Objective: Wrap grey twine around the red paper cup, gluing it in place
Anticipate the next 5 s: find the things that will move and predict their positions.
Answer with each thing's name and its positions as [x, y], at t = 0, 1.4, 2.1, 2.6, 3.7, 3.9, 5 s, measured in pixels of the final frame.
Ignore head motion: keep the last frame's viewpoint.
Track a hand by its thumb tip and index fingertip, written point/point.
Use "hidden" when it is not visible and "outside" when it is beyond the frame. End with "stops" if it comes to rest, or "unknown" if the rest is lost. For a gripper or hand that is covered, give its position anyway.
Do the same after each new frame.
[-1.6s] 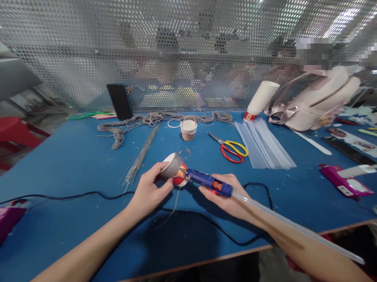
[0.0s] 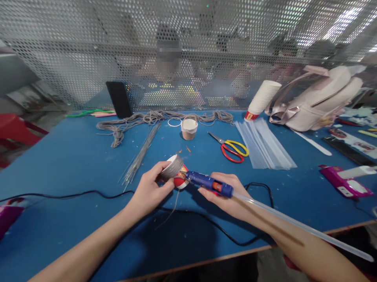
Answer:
red paper cup wrapped with grey twine: [176, 171] [176, 172] [176, 172] [173, 168] [171, 165] [169, 165] [177, 179]
blue hot glue gun: [209, 183] [207, 187] [207, 186] [219, 167] [231, 178] stops
left hand: [175, 178]/[177, 168] [175, 179]/[177, 169] [173, 179]/[176, 169] [170, 175]/[171, 165] [167, 174]/[166, 163] [167, 174]/[167, 163] [177, 183]/[177, 175]
right hand: [200, 190]/[216, 196] [198, 194]/[215, 200] [197, 195]/[216, 198] [209, 181]/[218, 181] [181, 178]/[184, 156] [184, 180]/[185, 166] [186, 177]/[185, 181]

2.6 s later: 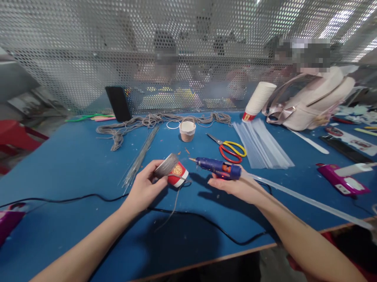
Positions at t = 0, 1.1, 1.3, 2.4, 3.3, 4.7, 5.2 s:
red paper cup wrapped with grey twine: [173, 170] [170, 167] [168, 167] [176, 181] stops
blue hot glue gun: [217, 168] [227, 180] stops
left hand: [169, 176]/[170, 167] [166, 176]/[165, 165] [166, 176]/[166, 165] [176, 184]/[176, 177] [175, 184]/[174, 181] [174, 186]/[169, 184] [173, 185]/[168, 183]
right hand: [207, 182]/[216, 182] [180, 180]/[183, 158] [183, 182]/[183, 167] [185, 178]/[184, 183] [184, 179]/[185, 184] stops

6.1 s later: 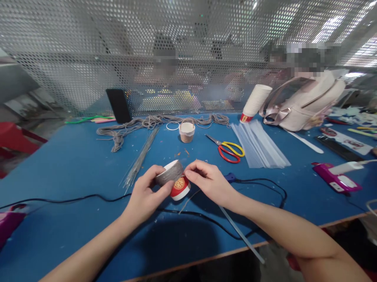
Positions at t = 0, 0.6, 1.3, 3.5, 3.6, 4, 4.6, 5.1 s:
red paper cup wrapped with grey twine: [174, 179] [172, 176] [177, 177] [181, 170] [182, 169] [177, 171] [163, 160] [171, 154]
blue hot glue gun: [227, 178] [227, 178] [227, 178] [227, 178] [227, 178] [227, 178] [206, 176] [225, 152]
left hand: [171, 181]/[168, 181] [169, 183]/[168, 179] [174, 186]/[177, 179] [110, 121]/[108, 120] unknown
right hand: [186, 173]/[187, 180] [179, 192]/[177, 169] [179, 197]/[180, 167] [182, 191]/[186, 164] [182, 188]/[187, 162] [177, 198]/[185, 164] [223, 186]/[209, 173] [220, 170]/[213, 161]

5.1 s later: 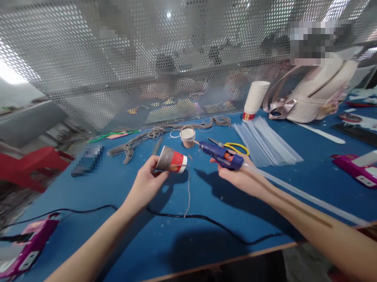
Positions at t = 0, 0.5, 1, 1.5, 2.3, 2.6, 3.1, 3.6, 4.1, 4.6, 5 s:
red paper cup wrapped with grey twine: [171, 161] [174, 169] [183, 174] [174, 167] [178, 172] [178, 173] [179, 173] stops
blue hot glue gun: [220, 154] [205, 185] [209, 174] [193, 252] [206, 192] [206, 194] [206, 195] [206, 196] [208, 192] [210, 189] [211, 188]
left hand: [171, 172]/[169, 166] [174, 180]/[173, 174] [185, 183]/[182, 182] [175, 174]/[172, 170] [177, 182]/[179, 175] [176, 183]/[180, 174] stops
right hand: [220, 172]/[212, 164] [203, 193]/[204, 191] [202, 185]/[202, 179] [203, 235]/[196, 243] [202, 198]/[209, 200] [203, 200]/[210, 202] [205, 201]/[211, 203] [206, 201]/[211, 202] [207, 197]/[212, 201] [209, 195]/[215, 200] [209, 195]/[218, 199]

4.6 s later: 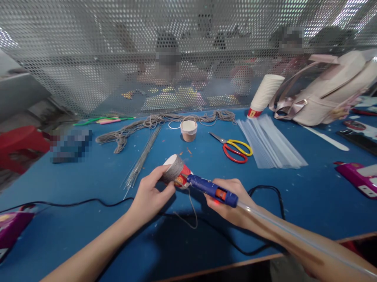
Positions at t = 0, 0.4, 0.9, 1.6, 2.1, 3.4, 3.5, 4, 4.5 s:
blue hot glue gun: [211, 190] [213, 189] [216, 184] [218, 182] [224, 173] [230, 175] stops
left hand: [172, 181]/[177, 172] [171, 181]/[176, 172] [170, 181]/[176, 173] [169, 183]/[176, 174] [169, 180]/[173, 173] [175, 182]/[177, 165] [176, 183]/[178, 166] [178, 185]/[181, 170] [180, 186]/[182, 172]
right hand: [209, 196]/[216, 202] [210, 196]/[220, 201] [211, 192]/[224, 198] [212, 190]/[223, 197] [214, 181]/[225, 188] [185, 180]/[188, 181] [185, 180]/[189, 182] [188, 182]/[190, 185] [187, 180]/[190, 187]

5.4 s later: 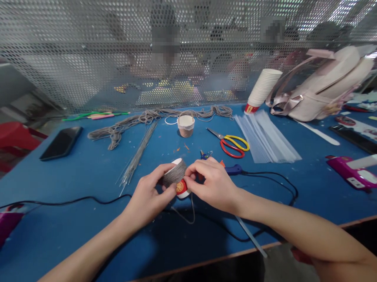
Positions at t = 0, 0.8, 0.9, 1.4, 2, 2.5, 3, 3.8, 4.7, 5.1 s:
red paper cup wrapped with grey twine: [176, 177] [176, 180] [175, 180] [175, 181] [174, 177] [174, 173] [175, 168] [174, 169] [169, 161] [171, 163]
blue hot glue gun: [227, 168] [227, 168] [227, 168] [227, 168] [227, 168] [227, 168] [227, 168] [227, 168] [210, 167] [217, 167]
left hand: [178, 183]/[179, 170] [177, 183]/[177, 177] [176, 183]/[176, 177] [174, 182]/[173, 179] [168, 180]/[167, 176] [164, 180]/[169, 174] [168, 178]/[169, 171] [169, 179]/[169, 176] [164, 173]/[163, 166] [165, 172]/[164, 167]
right hand: [186, 176]/[189, 181] [186, 177]/[188, 182] [186, 177]/[188, 182] [185, 178]/[188, 182] [189, 168]/[188, 173] [180, 190]/[177, 160] [180, 184]/[179, 159] [181, 180]/[186, 186] [227, 173]/[214, 165] [210, 179]/[209, 178]

